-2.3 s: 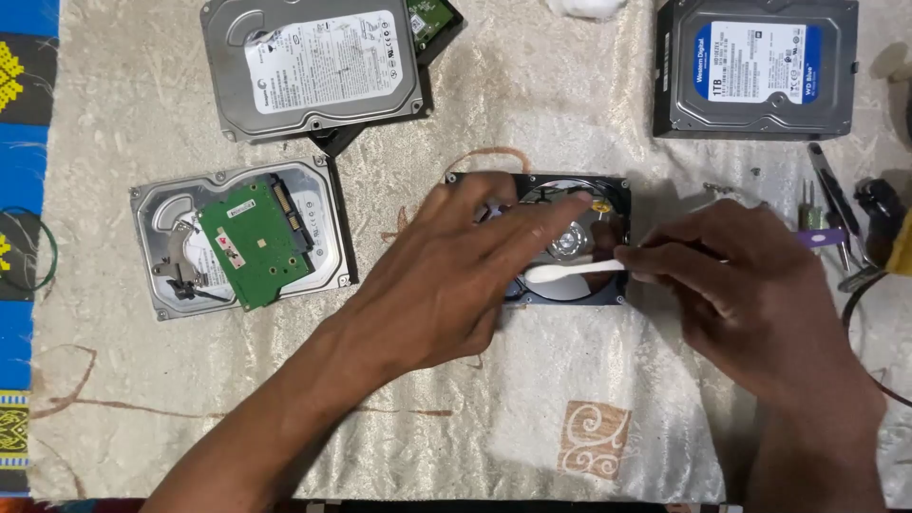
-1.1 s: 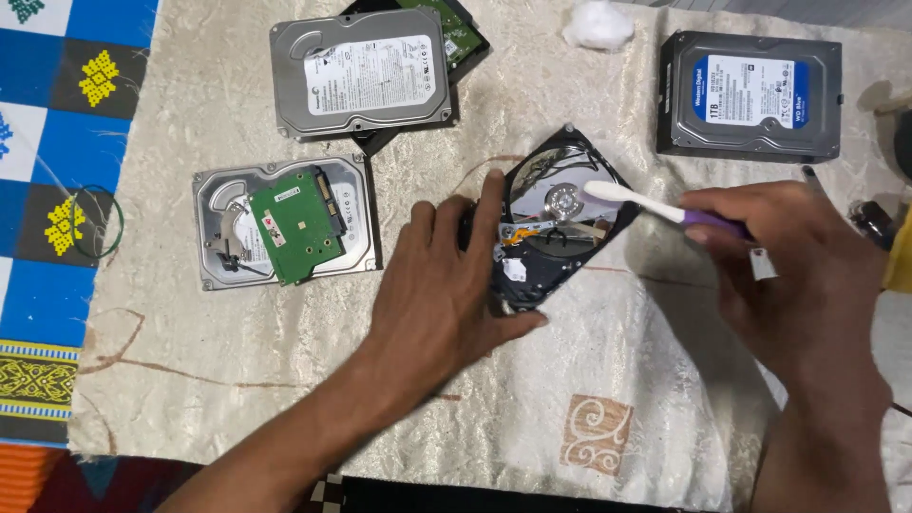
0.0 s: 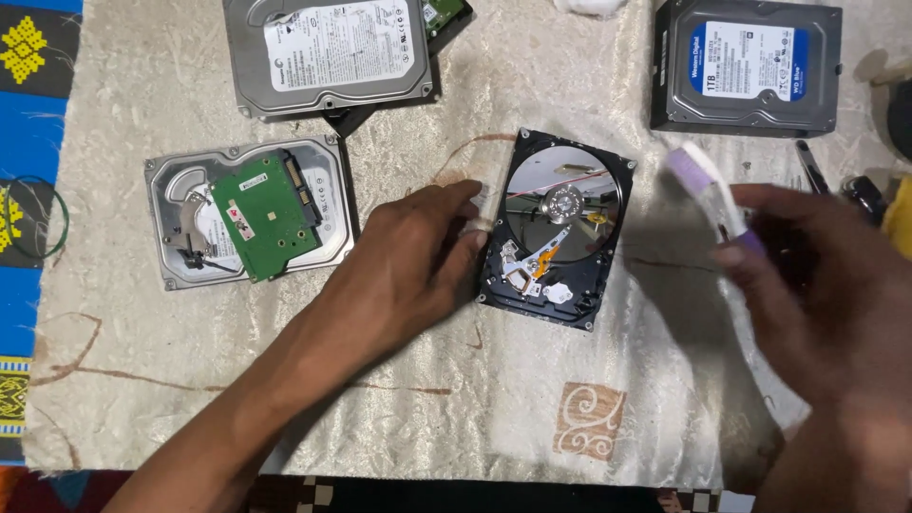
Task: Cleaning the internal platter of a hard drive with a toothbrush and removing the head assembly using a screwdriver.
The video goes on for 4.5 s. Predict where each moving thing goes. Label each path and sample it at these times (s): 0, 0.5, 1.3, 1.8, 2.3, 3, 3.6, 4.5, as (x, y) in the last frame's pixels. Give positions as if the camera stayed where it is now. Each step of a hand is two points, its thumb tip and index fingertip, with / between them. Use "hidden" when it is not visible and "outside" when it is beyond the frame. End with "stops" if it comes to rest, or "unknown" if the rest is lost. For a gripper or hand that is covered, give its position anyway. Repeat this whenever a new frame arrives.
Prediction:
open hard drive with exposed platter: (556, 229) (552, 198) (553, 192) (546, 187) (547, 190) (553, 193) stops
white and purple toothbrush: (745, 239) (633, 177) (643, 268) (630, 263) (688, 266) (724, 289) (743, 280) (739, 278)
left hand: (482, 234)/(484, 191) (515, 290)/(516, 245) (476, 233)/(503, 183) (457, 253)/(496, 192) (465, 254)/(493, 188) (468, 258)/(494, 190) (475, 263)/(497, 192) (470, 250)/(497, 193)
right hand: (719, 253)/(740, 198) (612, 185)/(603, 168) (638, 269)/(625, 245) (591, 289)/(585, 264) (702, 266)/(632, 247) (708, 304)/(687, 271) (735, 275)/(705, 258) (716, 299)/(685, 268)

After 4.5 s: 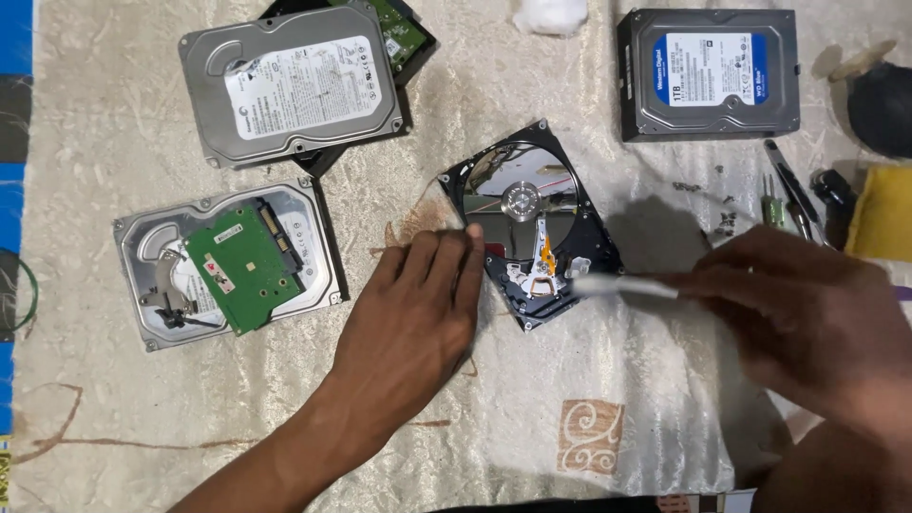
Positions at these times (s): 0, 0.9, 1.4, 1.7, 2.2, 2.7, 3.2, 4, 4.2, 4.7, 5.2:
open hard drive with exposed platter: (532, 224) (530, 223) (527, 226) (528, 222) (531, 223) (528, 223) (537, 218) (535, 219) (535, 219) (538, 222) (544, 210)
white and purple toothbrush: (720, 289) (607, 213) (622, 144) (667, 131) (619, 174) (651, 155) (636, 212) (624, 215) (616, 214) (605, 215) (601, 218)
left hand: (454, 283)/(475, 226) (458, 288)/(483, 227) (457, 297)/(487, 228) (454, 297)/(487, 227) (463, 287)/(488, 235) (458, 300)/(485, 238) (519, 318)/(530, 224) (517, 315)/(536, 221) (520, 324)/(534, 226) (513, 322)/(545, 229) (517, 308)/(549, 230)
right hand: (700, 310)/(667, 283) (592, 224)/(563, 203) (580, 144)/(579, 122) (677, 124)/(634, 109) (585, 181)/(572, 155) (650, 157)/(636, 140) (597, 225)/(562, 192) (590, 228)/(559, 212) (572, 217)/(575, 221) (595, 229)/(573, 198) (595, 224)/(576, 206)

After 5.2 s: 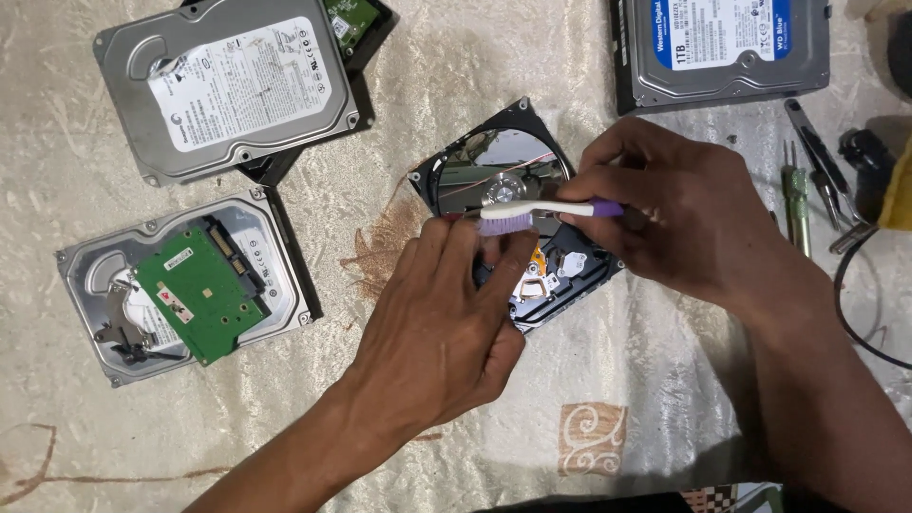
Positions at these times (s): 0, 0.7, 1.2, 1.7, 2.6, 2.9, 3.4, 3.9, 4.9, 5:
white and purple toothbrush: (591, 208) (584, 210) (582, 208) (584, 203) (589, 202) (589, 203) (586, 202) (630, 173) (623, 194) (646, 172)
left hand: (499, 318)/(529, 232) (539, 279)/(536, 221) (538, 277)/(552, 222) (540, 275)/(551, 225) (539, 278)/(551, 225) (538, 276)/(551, 227) (539, 276)/(551, 227) (524, 272)/(529, 220) (493, 266)/(494, 224) (493, 266)/(491, 215)
right hand: (586, 214)/(562, 197) (584, 218)/(548, 189) (574, 219)/(555, 188) (570, 223)/(562, 198) (575, 222)/(561, 199) (577, 216)/(564, 204) (571, 221)/(567, 203) (609, 207)/(605, 161) (615, 204)/(606, 183) (622, 194)/(620, 152)

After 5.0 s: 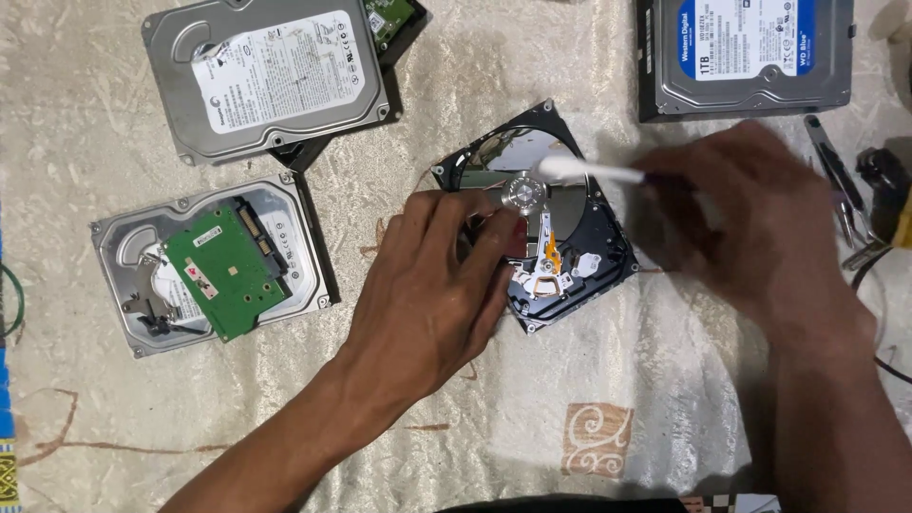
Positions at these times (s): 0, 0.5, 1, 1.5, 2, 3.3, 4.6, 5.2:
white and purple toothbrush: (663, 180) (708, 161) (695, 167) (681, 173) (614, 179) (603, 184) (653, 203) (652, 170)
left hand: (510, 262)/(512, 212) (486, 247)/(469, 194) (492, 242)/(475, 191) (498, 270)/(492, 218) (422, 255)/(433, 141) (440, 275)/(445, 150) (437, 274)/(447, 153) (452, 271)/(473, 209)
right hand: (637, 200)/(639, 158) (706, 156)/(704, 141) (693, 163)/(693, 154) (674, 175)/(675, 162) (595, 186)/(579, 153) (604, 199)/(573, 175) (667, 200)/(642, 186) (691, 202)/(644, 154)

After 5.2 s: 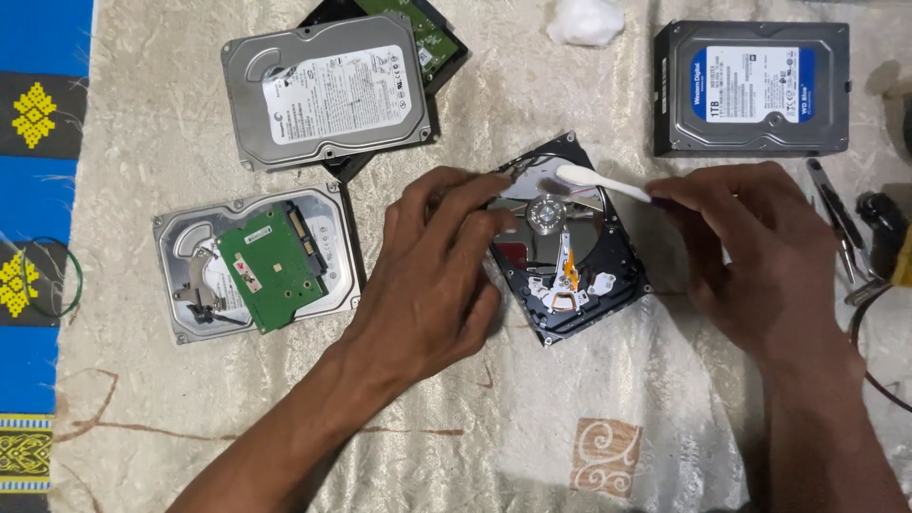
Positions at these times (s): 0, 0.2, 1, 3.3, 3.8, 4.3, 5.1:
white and purple toothbrush: (667, 201) (658, 200) (631, 202) (677, 249) (671, 251) (673, 247) (754, 266)
left hand: (481, 280)/(506, 224) (516, 315)/(533, 252) (511, 297)/(529, 243) unknown
right hand: (702, 232)/(661, 185) (661, 240)/(650, 184) (606, 220)/(585, 189) (671, 268)/(675, 219) (665, 262)/(670, 220) (669, 264)/(672, 221) (727, 280)/(692, 256)

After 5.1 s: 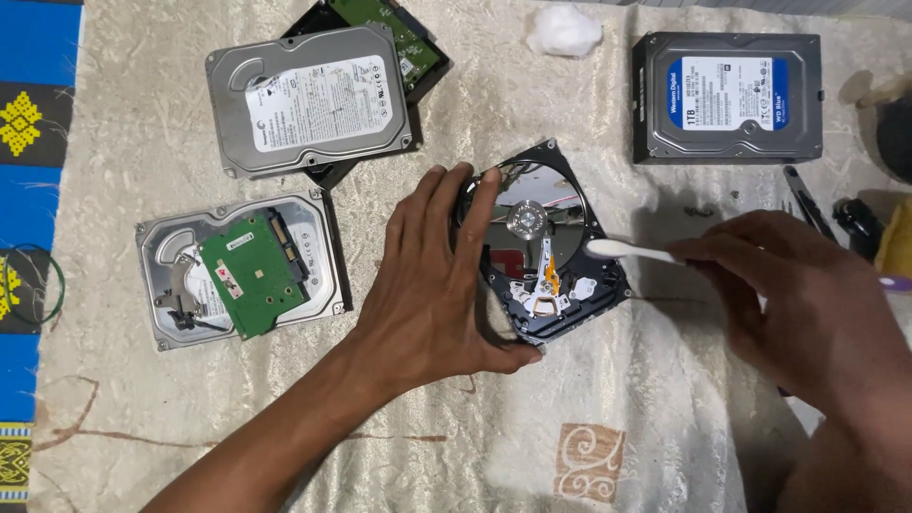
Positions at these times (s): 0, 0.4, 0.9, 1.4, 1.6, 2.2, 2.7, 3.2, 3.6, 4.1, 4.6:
white and purple toothbrush: (727, 264) (604, 253) (587, 198) (633, 141) (659, 144) (671, 153) (741, 243) (733, 294) (651, 231) (608, 213) (611, 260)
left hand: (534, 362)/(491, 177) (508, 349)/(487, 159) (513, 350)/(472, 149) (512, 346)/(474, 150) (510, 347)/(477, 150) (508, 344)/(480, 151) (505, 344)/(483, 150) (506, 341)/(486, 151) (509, 342)/(477, 151) (508, 347)/(467, 147) (510, 344)/(467, 151)
right hand: (702, 278)/(667, 255) (599, 273)/(557, 244) (563, 234)/(519, 199) (601, 133)/(585, 136) (643, 130)/(606, 134) (673, 134)/(643, 133) (704, 237)/(679, 222) (712, 308)/(671, 289) (644, 247)/(622, 219) (612, 224)/(578, 200) (613, 286)/(583, 252)

